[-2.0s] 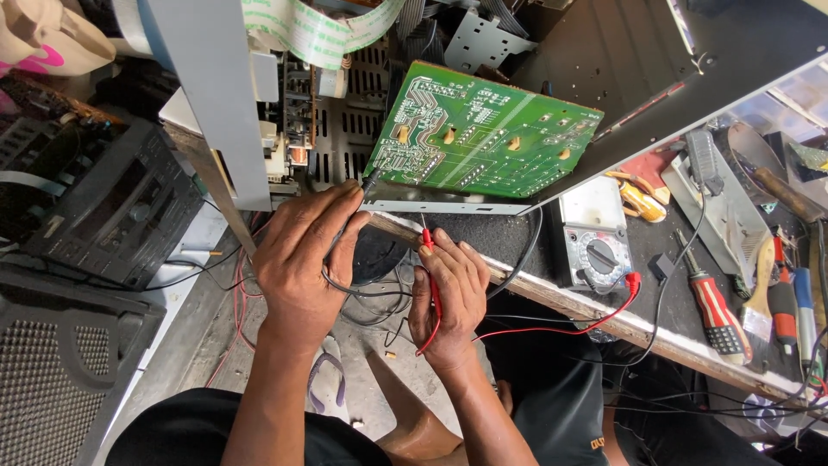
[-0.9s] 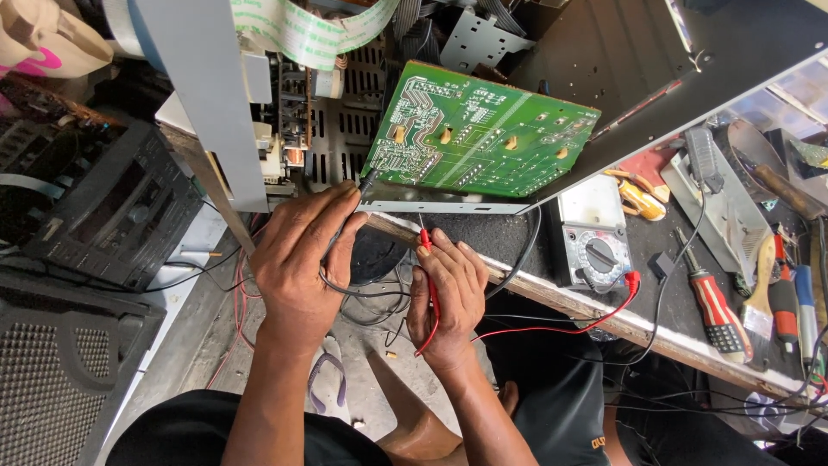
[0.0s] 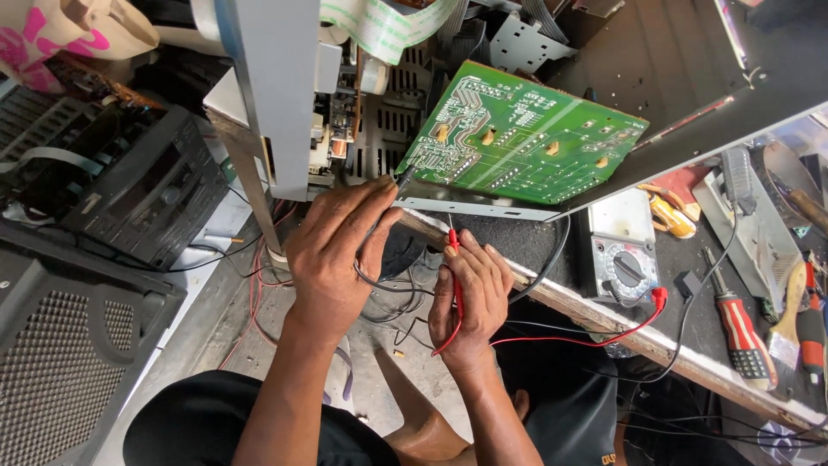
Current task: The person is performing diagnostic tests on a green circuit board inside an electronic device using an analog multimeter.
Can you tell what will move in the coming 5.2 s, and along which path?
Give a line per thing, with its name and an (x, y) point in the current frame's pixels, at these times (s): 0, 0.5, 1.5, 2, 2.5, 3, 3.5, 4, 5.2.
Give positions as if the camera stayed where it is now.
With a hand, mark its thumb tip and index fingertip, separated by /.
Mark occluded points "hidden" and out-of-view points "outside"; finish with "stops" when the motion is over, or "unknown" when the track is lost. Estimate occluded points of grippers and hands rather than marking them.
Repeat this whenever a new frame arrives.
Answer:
red test probe: (457, 271) (456, 271) (457, 270) (458, 269) (457, 270) (456, 271) (458, 260) (435, 243) (455, 226)
right hand: (443, 268)/(444, 251) (442, 270)/(444, 251) (444, 268)/(446, 251) (445, 268)/(447, 252) (444, 268)/(446, 252) (443, 269)/(445, 251) (441, 268)/(443, 247) (422, 249)/(423, 225) (436, 210)/(437, 207)

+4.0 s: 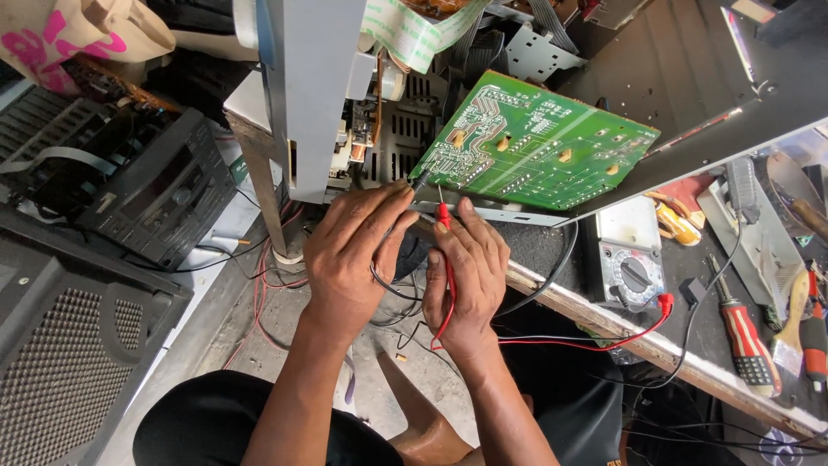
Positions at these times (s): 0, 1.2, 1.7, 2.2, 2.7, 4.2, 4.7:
red test probe: (446, 246) (467, 229) (470, 233) (469, 233) (685, 282) (690, 281) (476, 261)
analog multimeter: (627, 252) (627, 252) (627, 252) (627, 252) (627, 252) (676, 235) (672, 234)
right hand: (433, 252)/(435, 228) (448, 214)/(449, 211) (450, 220)/(452, 212) (452, 222)/(452, 210) (636, 265)/(666, 252) (671, 268)/(705, 243) (467, 272)/(464, 248)

